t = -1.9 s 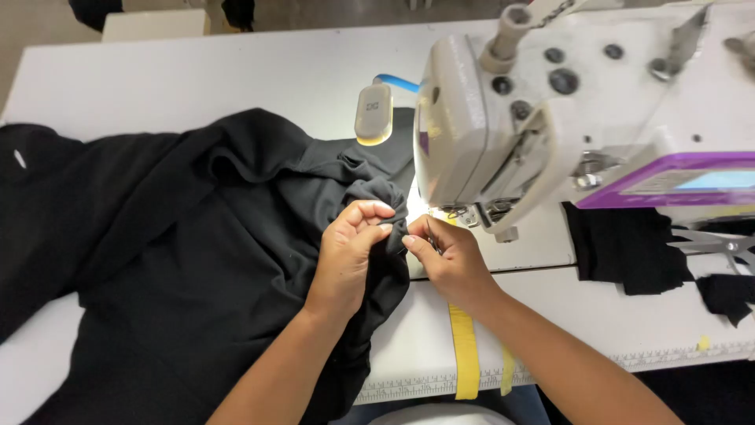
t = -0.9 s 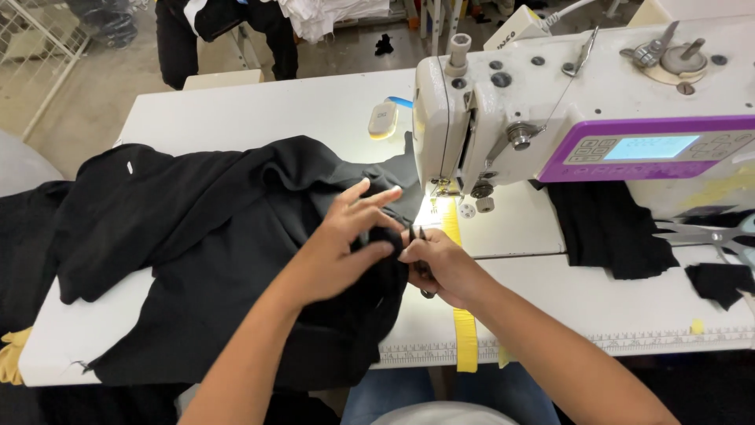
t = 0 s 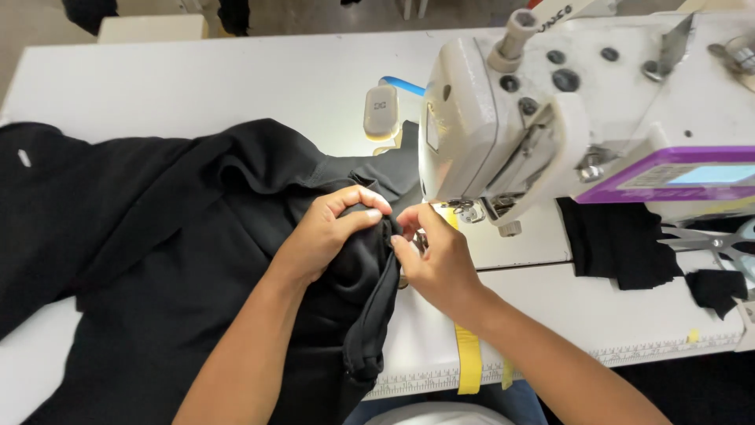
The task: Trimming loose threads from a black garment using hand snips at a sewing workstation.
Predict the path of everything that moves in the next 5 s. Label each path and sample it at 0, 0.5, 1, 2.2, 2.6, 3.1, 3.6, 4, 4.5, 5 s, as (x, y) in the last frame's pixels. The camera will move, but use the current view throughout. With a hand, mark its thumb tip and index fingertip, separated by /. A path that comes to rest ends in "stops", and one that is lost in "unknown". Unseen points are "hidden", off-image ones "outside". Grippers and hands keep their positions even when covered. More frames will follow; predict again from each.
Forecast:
black sweatshirt garment: (195, 254) (217, 250) (217, 248) (231, 229) (234, 228) (233, 232) (229, 233) (230, 233) (230, 232) (212, 243)
black thread snips: (420, 241) (422, 250) (434, 241) (406, 239) (405, 237) (398, 234) (399, 234) (395, 234) (425, 247) (425, 233)
left hand: (379, 214)/(388, 210) (381, 239)/(392, 221) (379, 241)/(385, 232) (381, 231)/(384, 223) (380, 231)/(384, 223) (383, 235)/(384, 230) (378, 231)/(385, 229) (383, 234)/(386, 233) (372, 231)/(386, 222) (365, 237)/(378, 220)

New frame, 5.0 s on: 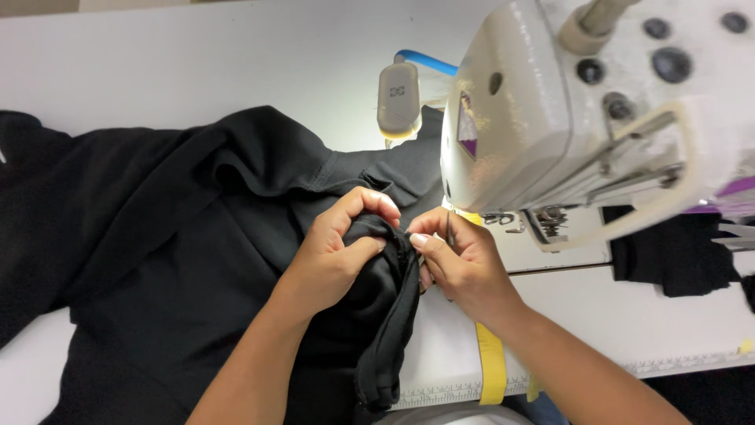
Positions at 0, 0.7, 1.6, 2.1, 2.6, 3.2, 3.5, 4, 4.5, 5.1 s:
black sweatshirt garment: (206, 254) (176, 351) (206, 268) (208, 264) (212, 258) (213, 257) (210, 257) (208, 259) (210, 258) (205, 263)
black thread snips: (448, 234) (338, 211) (436, 267) (449, 264) (444, 266) (450, 272) (456, 287) (446, 283) (453, 265) (413, 252)
left hand: (380, 241)/(395, 223) (127, 133)/(144, 146) (387, 238)/(383, 204) (378, 230)/(379, 214) (376, 228)/(373, 210) (384, 234)/(380, 214) (384, 235)/(381, 217) (391, 244)/(376, 212) (393, 244)/(377, 214) (385, 237)/(371, 212)
right hand: (416, 239)/(408, 240) (319, 234)/(306, 200) (398, 244)/(389, 237) (403, 240)/(398, 232) (400, 243)/(398, 234) (408, 246)/(409, 243) (426, 253)/(421, 256) (410, 248)/(403, 247) (420, 235)/(414, 245) (409, 257)/(408, 252)

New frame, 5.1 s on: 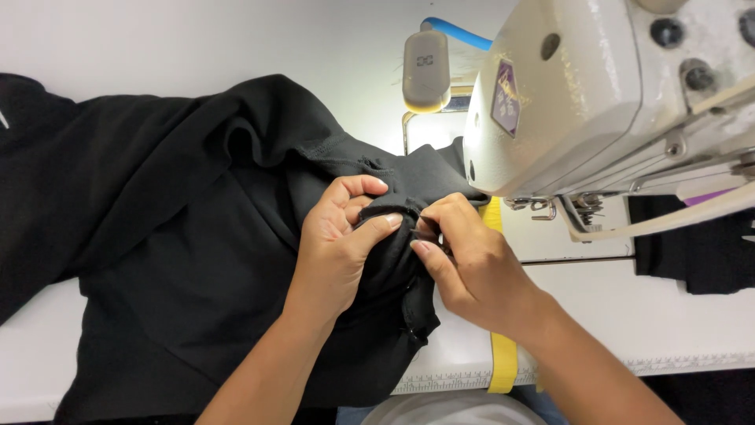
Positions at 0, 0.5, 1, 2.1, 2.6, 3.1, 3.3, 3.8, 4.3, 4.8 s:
black sweatshirt garment: (212, 236) (213, 236) (213, 234) (172, 368) (172, 352) (197, 288) (198, 248) (224, 223) stops
black thread snips: (427, 234) (422, 229) (427, 227) (527, 301) (446, 325) (389, 341) (400, 302) (465, 233) (473, 235) (474, 245)
left hand: (397, 217)/(384, 191) (401, 222)/(386, 194) (400, 221)/(384, 195) (404, 309)/(419, 324) (361, 282)/(376, 266) (374, 195)/(360, 188) (368, 172)/(377, 155) (401, 193)/(405, 173) (409, 204)/(419, 181) (416, 207)/(422, 189)
right hand: (423, 239)/(422, 234) (421, 237)/(415, 231) (427, 232)/(416, 233) (463, 291)/(454, 280) (412, 271)/(417, 280) (386, 327)/(383, 329) (392, 295)/(399, 291) (428, 204)/(424, 201) (440, 208)/(433, 213) (435, 215)/(432, 212)

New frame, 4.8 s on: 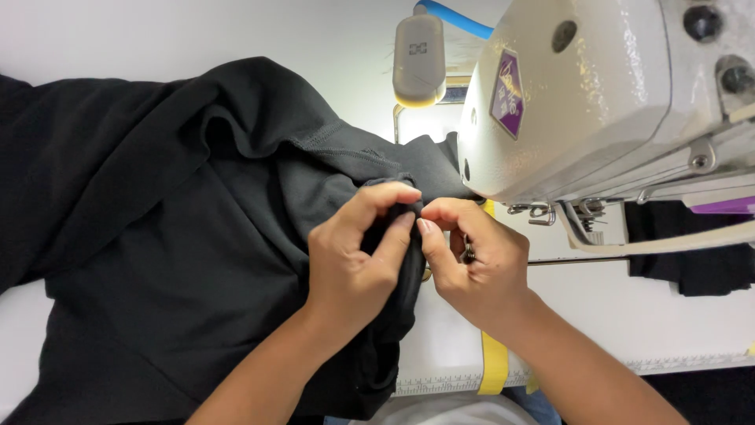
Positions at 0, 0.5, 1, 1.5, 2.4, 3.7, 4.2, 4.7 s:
black thread snips: (467, 251) (486, 268) (467, 258) (467, 265) (464, 255) (464, 256) (464, 255) (455, 258)
left hand: (407, 210)/(414, 193) (401, 205)/(404, 175) (410, 224)/(414, 180) (406, 224)/(407, 185) (398, 221)/(393, 159) (406, 224)/(396, 159) (396, 212)/(379, 151) (395, 211)/(374, 146)
right hand: (427, 219)/(424, 215) (448, 233)/(440, 242) (426, 221)/(428, 202) (433, 223)/(426, 221) (426, 228)/(421, 236) (438, 219)/(432, 223) (439, 223)/(430, 232) (434, 228)/(427, 232)

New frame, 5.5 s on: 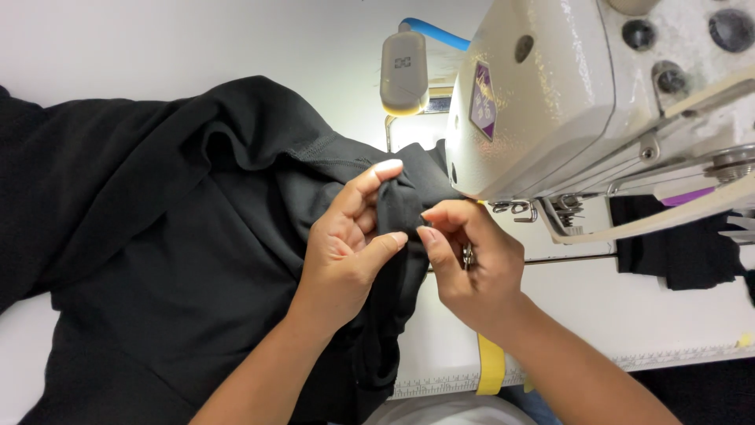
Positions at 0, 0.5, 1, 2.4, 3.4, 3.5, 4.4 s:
black sweatshirt garment: (201, 242) (199, 246) (137, 287) (192, 287) (182, 419) (185, 396) (128, 250)
black thread snips: (467, 256) (446, 251) (708, 234) (744, 242) stops
left hand: (403, 236)/(397, 168) (393, 222)/(391, 182) (231, 145)/(198, 53) (436, 365)/(407, 267) (218, 290)/(259, 238) (162, 287)/(204, 255) (316, 134)/(317, 70)
right hand: (429, 229)/(431, 222) (410, 226)/(408, 216) (665, 241)/(698, 205) (502, 274)/(515, 293) (485, 411)/(490, 392) (495, 409)/(505, 398) (446, 404)/(439, 392)

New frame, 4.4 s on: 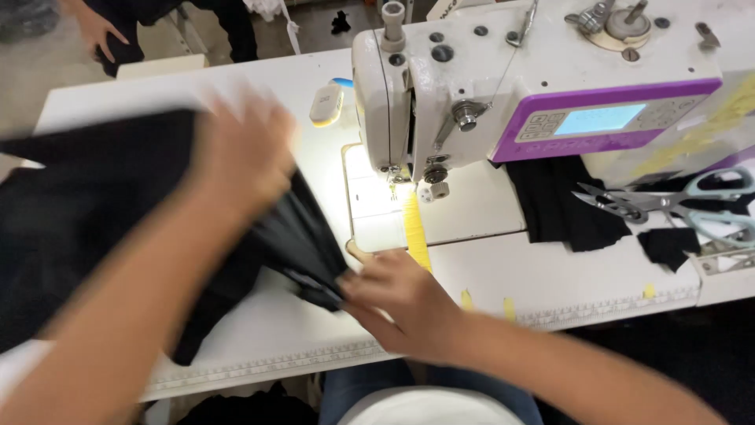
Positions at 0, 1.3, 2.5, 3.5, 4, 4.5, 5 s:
black sweatshirt garment: (142, 213) (214, 242) (115, 186) (191, 229) (138, 228) (181, 239) (161, 255)
left hand: (280, 159)/(279, 116) (389, 255)/(381, 223) (233, 169)/(211, 192) (325, 258)/(338, 248) (55, 153)/(79, 143) (71, 117)/(88, 129) (284, 282)/(263, 288)
right hand: (347, 302)/(344, 298) (417, 295)/(402, 291) (334, 276)/(316, 258) (354, 253)/(357, 254) (263, 212)/(269, 233) (253, 362)/(230, 326) (323, 357)/(306, 318)

